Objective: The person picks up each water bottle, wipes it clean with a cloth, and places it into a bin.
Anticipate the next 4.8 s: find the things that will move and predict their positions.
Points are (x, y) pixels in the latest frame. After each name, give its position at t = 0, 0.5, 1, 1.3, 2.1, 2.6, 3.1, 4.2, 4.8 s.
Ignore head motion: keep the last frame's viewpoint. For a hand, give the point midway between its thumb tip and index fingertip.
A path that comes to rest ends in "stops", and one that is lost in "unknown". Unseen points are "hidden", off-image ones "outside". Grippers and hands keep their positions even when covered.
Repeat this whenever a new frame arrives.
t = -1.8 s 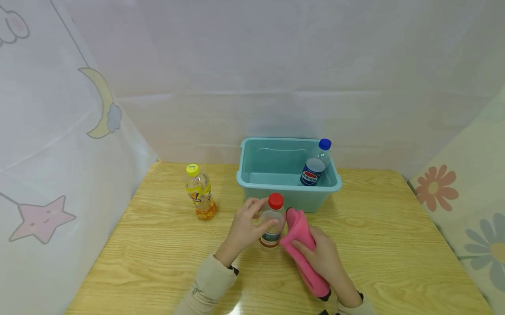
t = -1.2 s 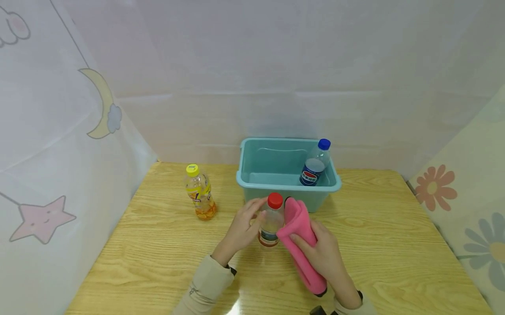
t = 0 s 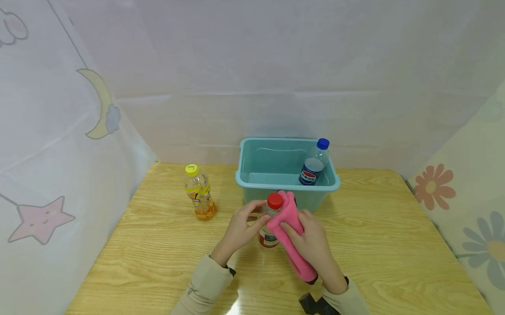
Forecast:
pink cloth: (291, 234) (292, 236) (292, 242) (291, 247) (291, 254) (293, 259) (299, 257) (302, 239) (293, 236)
right hand: (290, 222) (291, 223) (290, 229) (289, 234) (289, 244) (288, 246) (294, 241) (302, 226) (292, 221)

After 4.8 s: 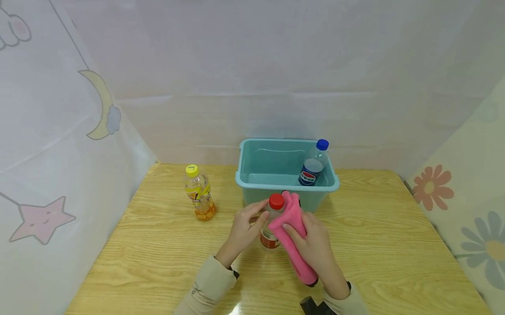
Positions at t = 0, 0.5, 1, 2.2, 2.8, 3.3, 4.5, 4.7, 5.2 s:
pink cloth: (293, 235) (291, 235) (292, 236) (288, 246) (289, 250) (293, 249) (297, 235) (295, 232) (290, 229)
right hand: (292, 221) (290, 221) (290, 224) (287, 234) (288, 239) (292, 238) (299, 226) (296, 224) (291, 219)

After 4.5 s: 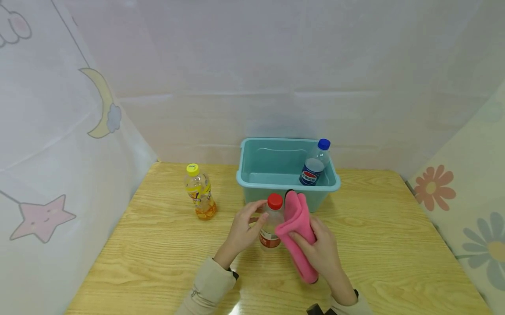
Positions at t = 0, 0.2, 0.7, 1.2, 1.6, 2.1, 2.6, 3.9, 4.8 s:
pink cloth: (297, 234) (295, 232) (291, 229) (290, 233) (290, 239) (289, 245) (290, 248) (336, 257) (333, 265)
right hand: (300, 226) (297, 223) (292, 219) (291, 222) (291, 227) (289, 234) (291, 237) (338, 244) (333, 232)

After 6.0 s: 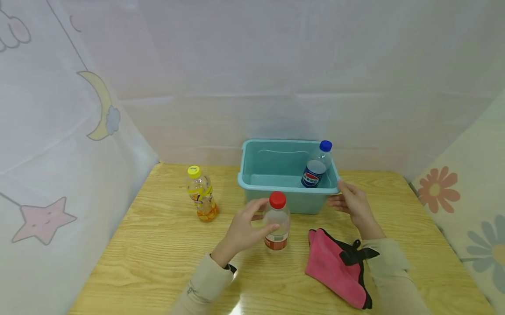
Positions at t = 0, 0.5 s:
clear bottle with red cap: (277, 222) (278, 191)
left hand: (282, 215) (282, 183)

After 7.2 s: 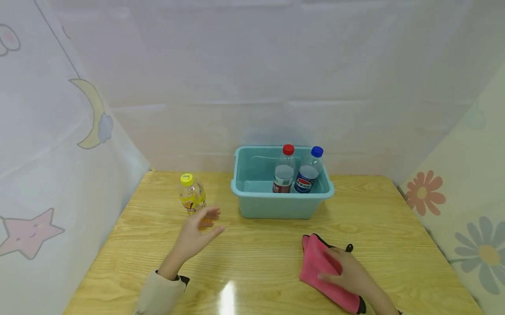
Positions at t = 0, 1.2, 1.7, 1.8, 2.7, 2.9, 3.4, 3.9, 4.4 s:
pink cloth: (328, 272) (326, 271) (327, 270) (327, 269) (332, 265) (332, 265) (329, 256) (323, 249) (315, 241)
bottle with yellow cap: (194, 200) (194, 200) (194, 203) (195, 203) (202, 211) (208, 213) (218, 218) (231, 222) (245, 231)
left hand: (228, 220) (190, 192) (195, 191) (196, 191) (206, 200) (213, 203) (224, 207) (239, 212) (253, 221)
right hand: (327, 264) (325, 270) (328, 266) (329, 265) (336, 259) (336, 258) (334, 251) (328, 245) (321, 241)

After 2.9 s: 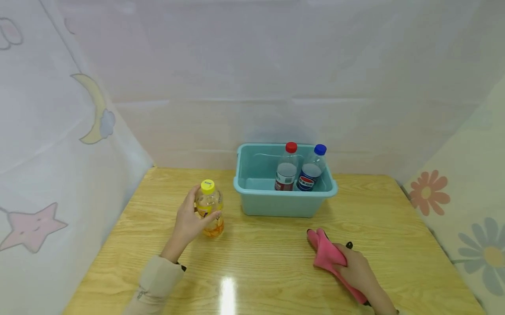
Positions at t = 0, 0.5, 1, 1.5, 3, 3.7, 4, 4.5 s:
pink cloth: (334, 263) (331, 254) (325, 247) (317, 239) (297, 237) (285, 240) (283, 240) (282, 249)
bottle with yellow cap: (210, 209) (220, 215) (233, 218) (247, 228) (260, 237) stops
left hand: (215, 199) (226, 204) (241, 209) (255, 218) (263, 223) stops
right hand: (337, 257) (336, 250) (331, 243) (323, 239) (304, 234) (291, 235) (286, 235) (283, 243)

